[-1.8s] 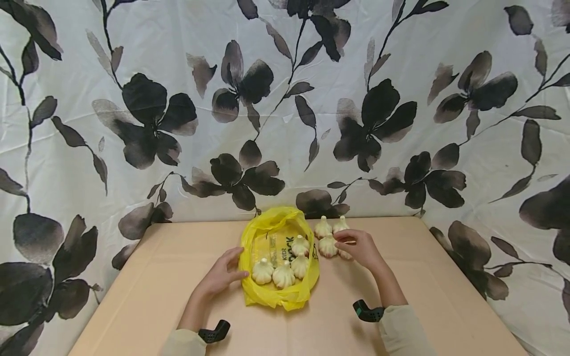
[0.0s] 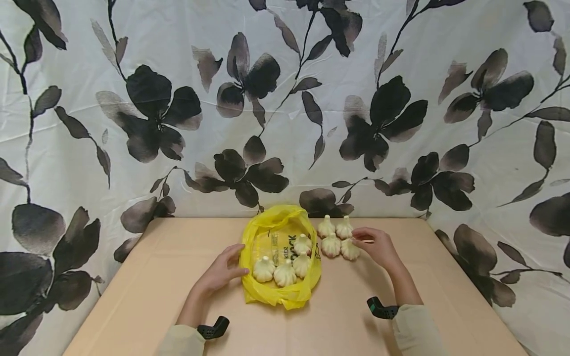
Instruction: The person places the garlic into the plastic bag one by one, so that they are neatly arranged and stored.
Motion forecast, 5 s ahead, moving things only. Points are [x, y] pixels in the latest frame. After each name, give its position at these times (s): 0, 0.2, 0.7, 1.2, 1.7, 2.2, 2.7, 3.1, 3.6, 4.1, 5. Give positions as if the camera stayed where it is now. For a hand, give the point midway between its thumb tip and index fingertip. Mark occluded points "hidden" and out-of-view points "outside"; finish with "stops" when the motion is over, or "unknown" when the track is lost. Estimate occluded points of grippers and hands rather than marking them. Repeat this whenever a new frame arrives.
white garlic bulb: [350, 250] [350, 250] [350, 250] [350, 250] [350, 251] [351, 251] [350, 252] [350, 252] [348, 252] [345, 250] [337, 255]

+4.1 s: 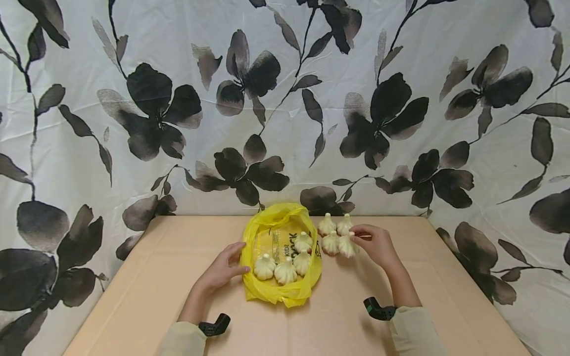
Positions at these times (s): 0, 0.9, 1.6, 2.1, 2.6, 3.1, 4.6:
white garlic bulb: [346, 245] [339, 250] [333, 246] [328, 244] [326, 240] [323, 234] [312, 227]
right hand: [350, 236] [343, 239] [336, 235] [332, 233] [328, 229] [325, 224] [313, 216]

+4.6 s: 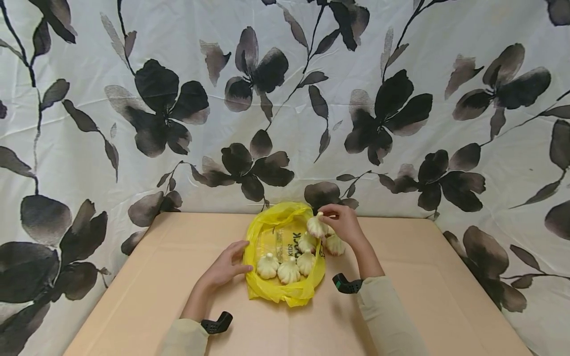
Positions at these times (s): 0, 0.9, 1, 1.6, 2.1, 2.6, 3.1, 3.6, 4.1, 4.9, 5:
white garlic bulb: [316, 226] [311, 225] [310, 225] [307, 224] [305, 223] [302, 223] [298, 227] [296, 229] stops
right hand: [318, 216] [312, 214] [311, 214] [308, 212] [305, 211] [302, 212] [298, 215] [296, 218] [296, 219] stops

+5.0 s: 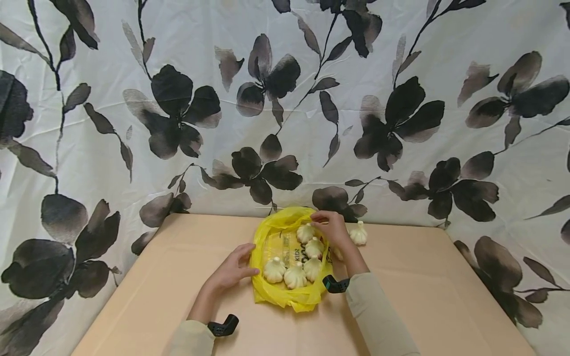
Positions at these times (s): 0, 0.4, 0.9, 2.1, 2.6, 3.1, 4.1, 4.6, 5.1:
white garlic bulb: [336, 253] [336, 253] [336, 253] [336, 253] [336, 253] [336, 253] [336, 253] [348, 247] [344, 246]
right hand: [310, 221] [315, 222] [320, 222] [336, 229] [345, 232] [347, 235] stops

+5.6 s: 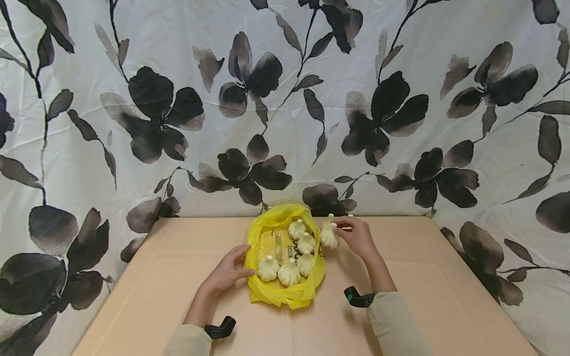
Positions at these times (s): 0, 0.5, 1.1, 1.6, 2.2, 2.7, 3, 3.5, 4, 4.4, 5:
white garlic bulb: [330, 237] [326, 228] [320, 227] [314, 227] [306, 232] [300, 232] [297, 231] [291, 233] [285, 237] [281, 238] [276, 239]
right hand: [332, 227] [328, 219] [321, 218] [315, 218] [307, 221] [300, 222] [297, 221] [291, 223] [284, 228] [280, 229] [274, 230]

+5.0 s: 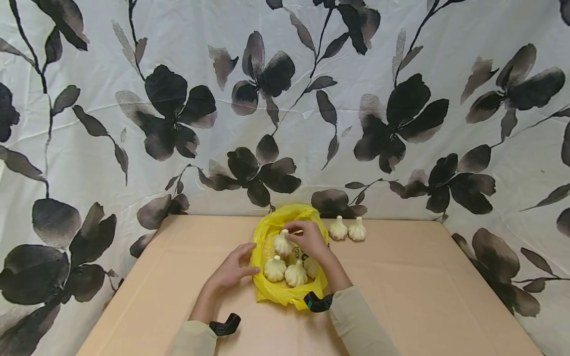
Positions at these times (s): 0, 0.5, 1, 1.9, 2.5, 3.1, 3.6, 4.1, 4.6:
white garlic bulb: [283, 243] [278, 248] [269, 251] stops
right hand: [281, 234] [277, 237] [268, 240] [266, 242] [266, 241] [272, 240] [278, 240] [283, 241] [289, 241]

